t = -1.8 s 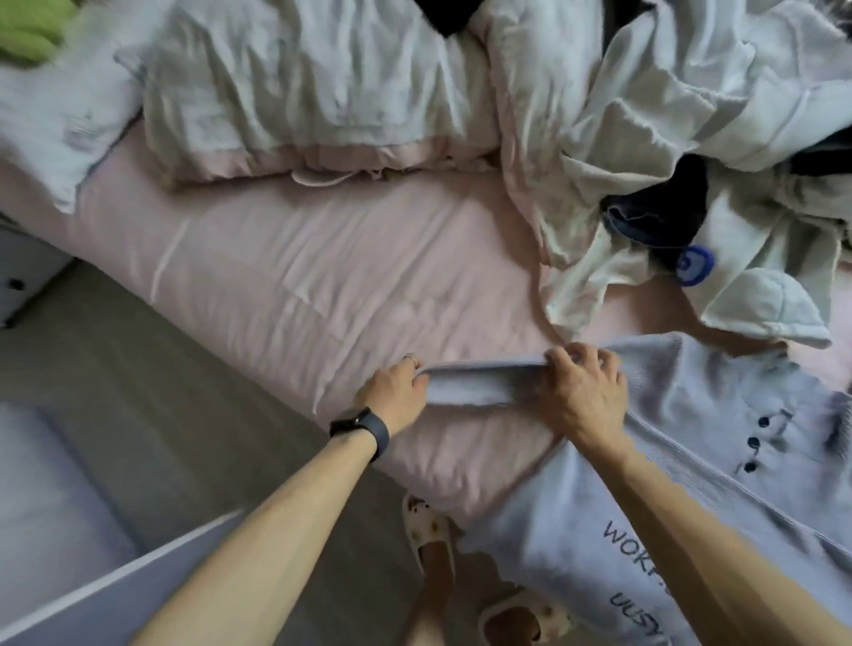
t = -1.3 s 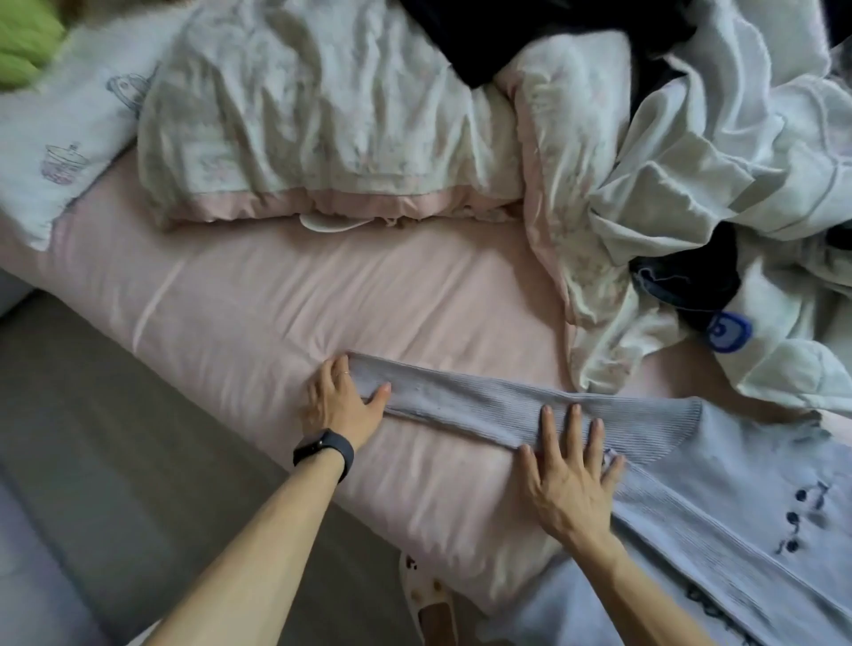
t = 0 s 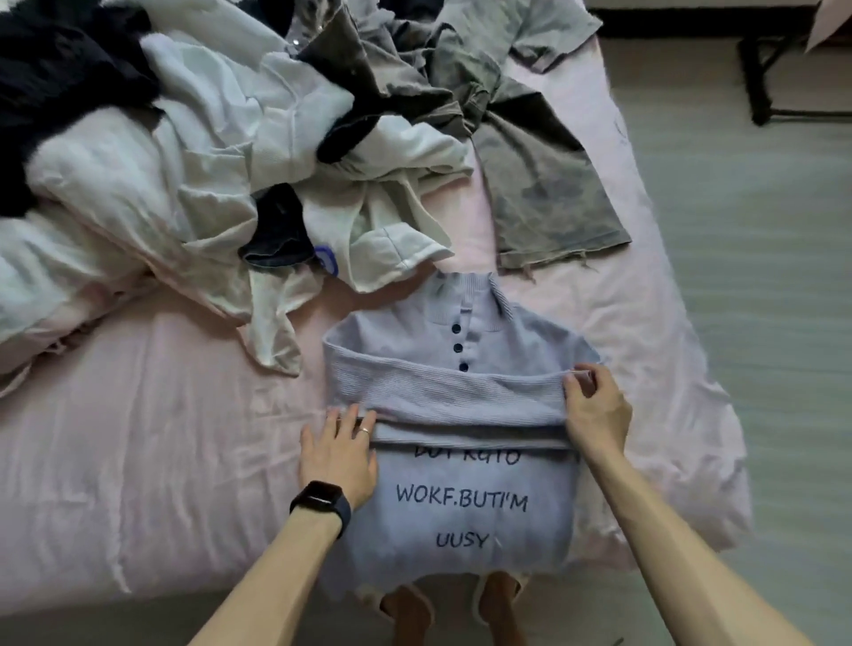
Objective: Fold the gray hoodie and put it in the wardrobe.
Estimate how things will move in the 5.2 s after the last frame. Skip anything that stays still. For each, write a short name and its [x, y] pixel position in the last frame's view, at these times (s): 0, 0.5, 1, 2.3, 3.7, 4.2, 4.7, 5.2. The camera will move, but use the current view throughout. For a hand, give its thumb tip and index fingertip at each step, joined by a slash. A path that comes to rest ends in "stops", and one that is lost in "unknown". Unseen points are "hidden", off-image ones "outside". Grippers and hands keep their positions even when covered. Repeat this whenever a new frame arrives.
gray buttoned hoodie with black lettering: [461, 421] [468, 426] [457, 438] [431, 599] [462, 407] stops
left hand: [371, 447]/[368, 404] [406, 442]/[393, 402] [335, 558]/[323, 566] [188, 637]/[213, 625] [382, 354]/[361, 327] [397, 381]/[389, 344] [421, 451]/[414, 406] [567, 505]/[567, 477]
right hand: [569, 379]/[572, 370] [523, 442]/[535, 398] [527, 554]/[551, 554] outside [556, 355]/[590, 346] [530, 369]/[556, 340] [545, 433]/[579, 399] [579, 408]/[598, 414]

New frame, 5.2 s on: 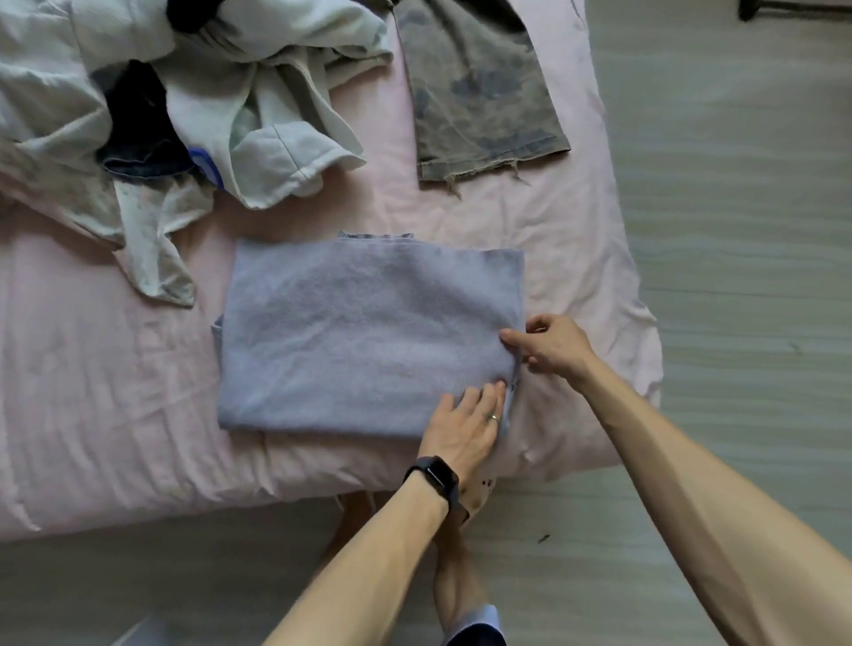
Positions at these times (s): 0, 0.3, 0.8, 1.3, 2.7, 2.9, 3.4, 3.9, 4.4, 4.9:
gray buttoned hoodie with black lettering: [370, 336] [377, 338] [284, 349] [261, 350] [290, 341] [283, 336] [291, 331] [117, 275] hidden hidden
left hand: [477, 431]/[484, 403] [483, 426]/[490, 403] [289, 409]/[286, 375] [210, 424]/[203, 396] [270, 324]/[247, 277] [272, 372]/[234, 325] [287, 364]/[254, 321] [139, 325]/[94, 263] unknown
right hand: [498, 334]/[518, 340] [502, 334]/[513, 334] [312, 279]/[330, 274] [207, 285]/[207, 294] [333, 305]/[373, 266] [294, 368]/[338, 323] [296, 366]/[329, 326] [168, 336]/[187, 271] unknown

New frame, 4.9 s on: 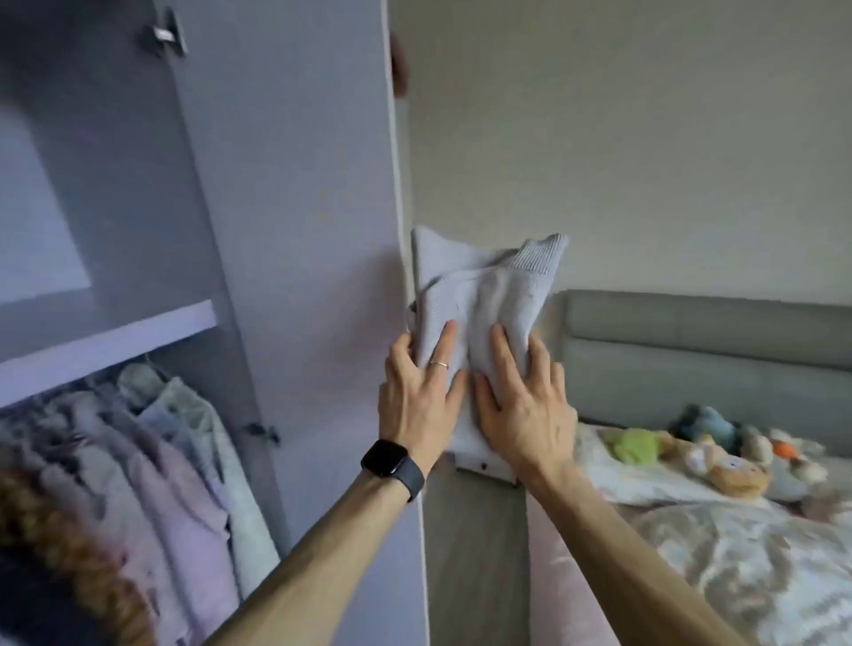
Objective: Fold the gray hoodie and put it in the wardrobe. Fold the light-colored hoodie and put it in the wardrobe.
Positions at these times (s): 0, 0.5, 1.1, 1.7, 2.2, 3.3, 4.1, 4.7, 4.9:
gray buttoned hoodie with black lettering: [475, 336] [72, 263] [12, 247] [42, 288] [23, 284] outside hidden hidden hidden
left hand: [462, 376]/[446, 324] [81, 314]/[39, 257] [15, 261]/outside [9, 278]/outside [24, 284]/[15, 288] [203, 341]/[213, 314] outside outside outside
right hand: [471, 377]/[492, 331] [104, 320]/[121, 269] [32, 261]/[37, 225] [43, 272]/[57, 271] [45, 283]/[46, 279] [230, 346]/[243, 325] outside outside outside

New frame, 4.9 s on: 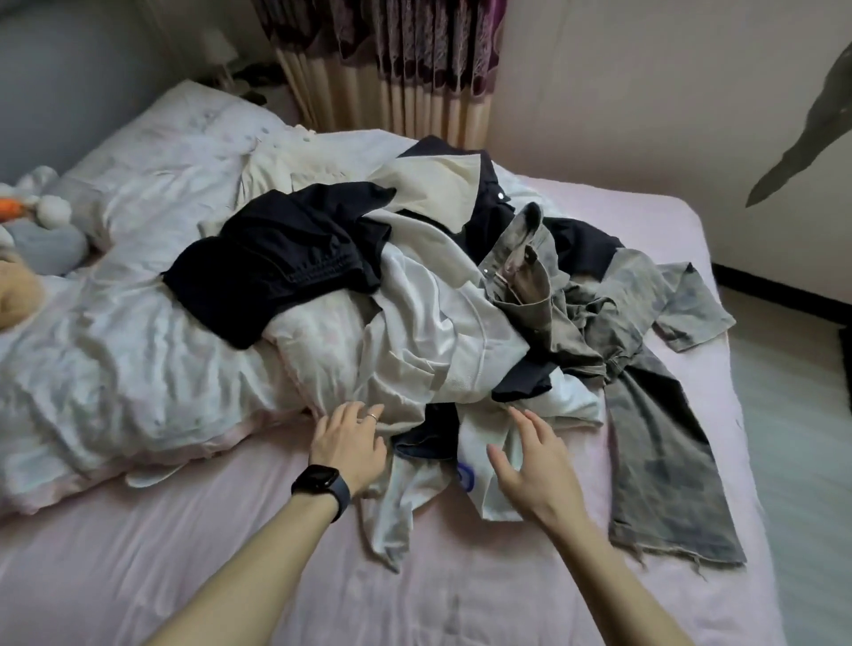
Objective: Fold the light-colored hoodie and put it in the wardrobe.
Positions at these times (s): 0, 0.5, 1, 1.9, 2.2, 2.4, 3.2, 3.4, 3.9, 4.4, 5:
light-colored hoodie with dog print: [459, 346] [436, 348] [471, 290] [754, 380] [641, 551] outside outside [591, 446] [405, 425] [535, 497] [761, 509]
left hand: [379, 433]/[379, 398] [356, 407]/[349, 370] [462, 323]/[423, 195] unknown
right hand: [491, 446]/[512, 406] [466, 378]/[469, 372] [517, 204]/[510, 207] [844, 586]/[828, 554] outside outside outside [819, 364]/[817, 376] [748, 282]/[734, 258] outside outside

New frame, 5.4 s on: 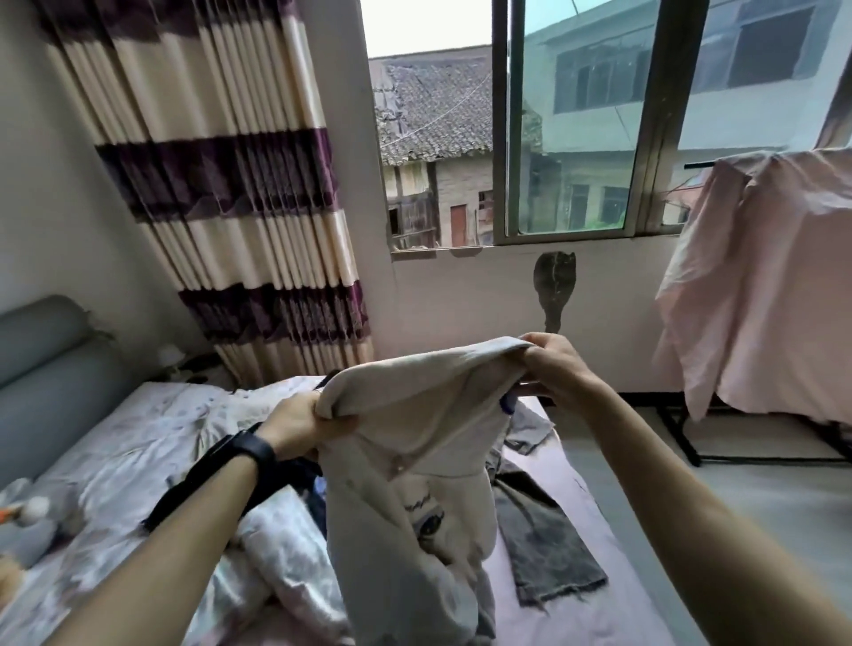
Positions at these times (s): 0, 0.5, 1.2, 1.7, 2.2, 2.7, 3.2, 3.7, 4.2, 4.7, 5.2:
light-colored hoodie with dog print: [413, 499] [390, 550] [432, 611] [450, 614] outside outside outside outside outside outside outside
left hand: [356, 424]/[355, 403] [303, 424]/[302, 424] [244, 407]/[256, 397] [376, 480]/[371, 481] outside outside outside outside outside outside outside
right hand: [514, 361]/[503, 358] [493, 376]/[488, 358] [484, 243]/[473, 240] [485, 445]/[479, 426] outside outside outside outside outside outside outside

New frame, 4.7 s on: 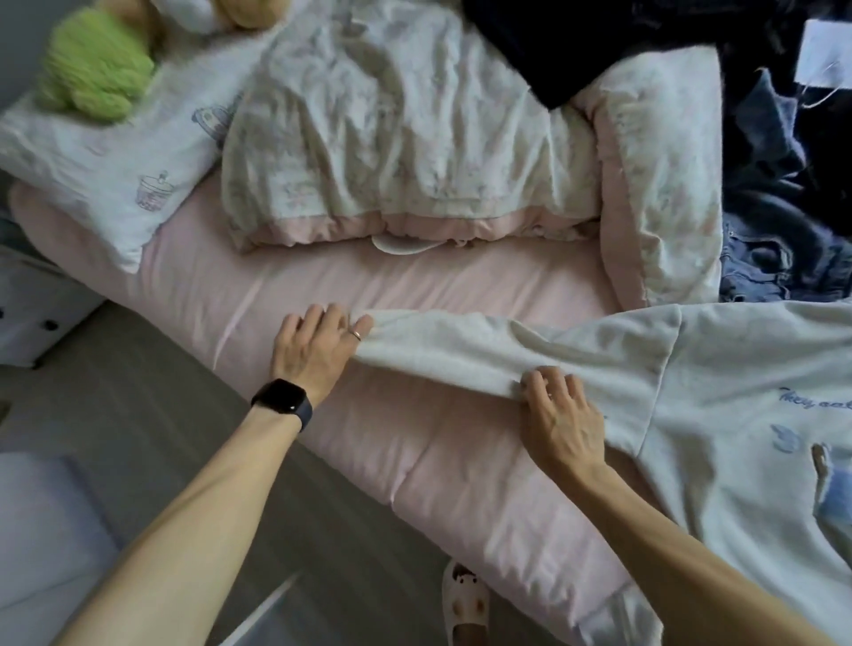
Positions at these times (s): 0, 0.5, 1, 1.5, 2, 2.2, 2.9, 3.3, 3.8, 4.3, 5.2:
light-colored hoodie with dog print: [779, 486] [780, 488] [783, 497] [824, 514] outside outside outside outside outside outside outside
left hand: [331, 331]/[350, 318] [362, 353]/[343, 320] [340, 355]/[320, 325] [461, 431]/[451, 387] outside/[647, 593] outside/[652, 596] outside/[545, 595] outside outside outside outside
right hand: [532, 408]/[533, 390] [488, 421]/[496, 391] [517, 424]/[528, 380] [546, 406]/[549, 372] outside outside outside outside outside outside outside

